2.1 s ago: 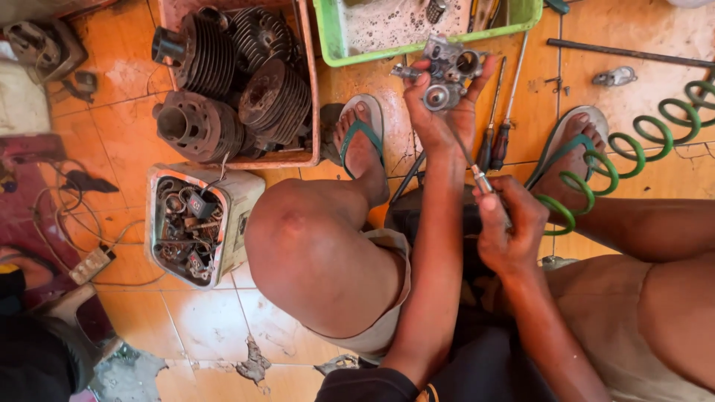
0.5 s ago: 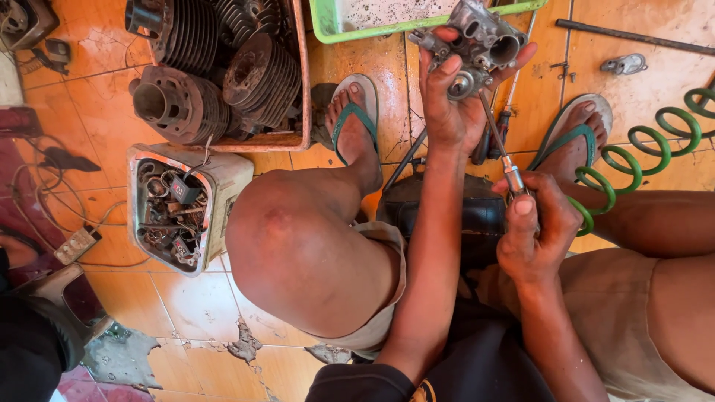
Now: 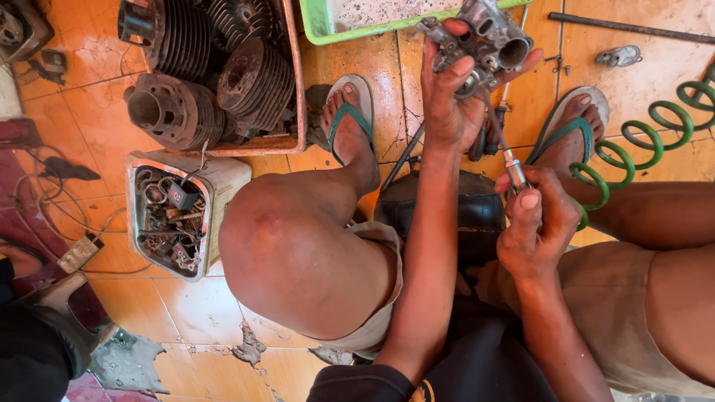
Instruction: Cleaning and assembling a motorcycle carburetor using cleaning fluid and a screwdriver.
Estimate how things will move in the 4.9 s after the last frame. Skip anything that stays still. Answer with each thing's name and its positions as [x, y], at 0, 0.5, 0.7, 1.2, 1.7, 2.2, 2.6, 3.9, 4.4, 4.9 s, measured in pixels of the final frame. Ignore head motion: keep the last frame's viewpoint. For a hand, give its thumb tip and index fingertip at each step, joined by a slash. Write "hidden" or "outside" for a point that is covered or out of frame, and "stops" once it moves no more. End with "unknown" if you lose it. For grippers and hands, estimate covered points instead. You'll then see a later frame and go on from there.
grey metal carburetor: [478, 49] [487, 48] [498, 52] [497, 53] [465, 49] [471, 47] [481, 48] [498, 57] [500, 58] [490, 46]
air blow gun with green coiled hose: [517, 176] [515, 180] [512, 181] [512, 179] [501, 180] [500, 168] [512, 165] [562, 169] [560, 169] [547, 171]
left hand: [470, 66]/[463, 30] [486, 67]/[474, 28] [484, 68]/[485, 34] [468, 63]/[484, 35] [426, 53]/[447, 39] [431, 41]/[451, 37] [446, 51]/[460, 32] [514, 94]/[498, 50] [516, 92]/[497, 52] [482, 60]/[475, 30]
right hand: [534, 190]/[503, 183] [532, 193]/[504, 187] [533, 193]/[504, 188] [525, 192]/[502, 187] [517, 190]/[499, 188] [513, 176]/[497, 177] [530, 175]/[507, 176] [587, 176]/[545, 184] [587, 177]/[539, 189] [570, 179]/[532, 193]

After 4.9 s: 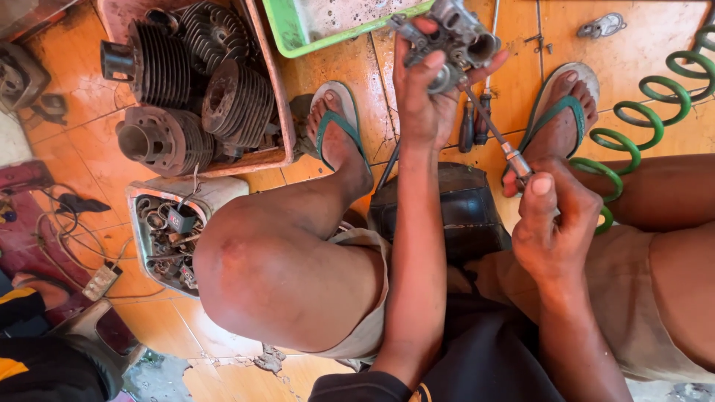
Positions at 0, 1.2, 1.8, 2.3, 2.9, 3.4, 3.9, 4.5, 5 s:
grey metal carburetor: [449, 44] [428, 51] [422, 58] [435, 60] [449, 63] [453, 64] [459, 51] [416, 50] [418, 47]
air blow gun with green coiled hose: [520, 166] [485, 150] [490, 151] [489, 155] [498, 154] [501, 157] [529, 181] [474, 157] [470, 153]
left hand: [443, 59]/[432, 30] [385, 49]/[399, 53] [366, 58]/[416, 21] [381, 54]/[434, 22] [397, 54]/[429, 28] [405, 54]/[432, 34] [414, 51]/[442, 27] [380, 49]/[403, 29] [380, 48]/[404, 22]
right hand: [540, 174]/[510, 188] [484, 158]/[480, 172] [498, 157]/[488, 170] [500, 159]/[486, 171] [511, 159]/[493, 175] [515, 162]/[496, 175] [542, 216]/[508, 177] [471, 163]/[473, 169] [474, 158]/[472, 172]

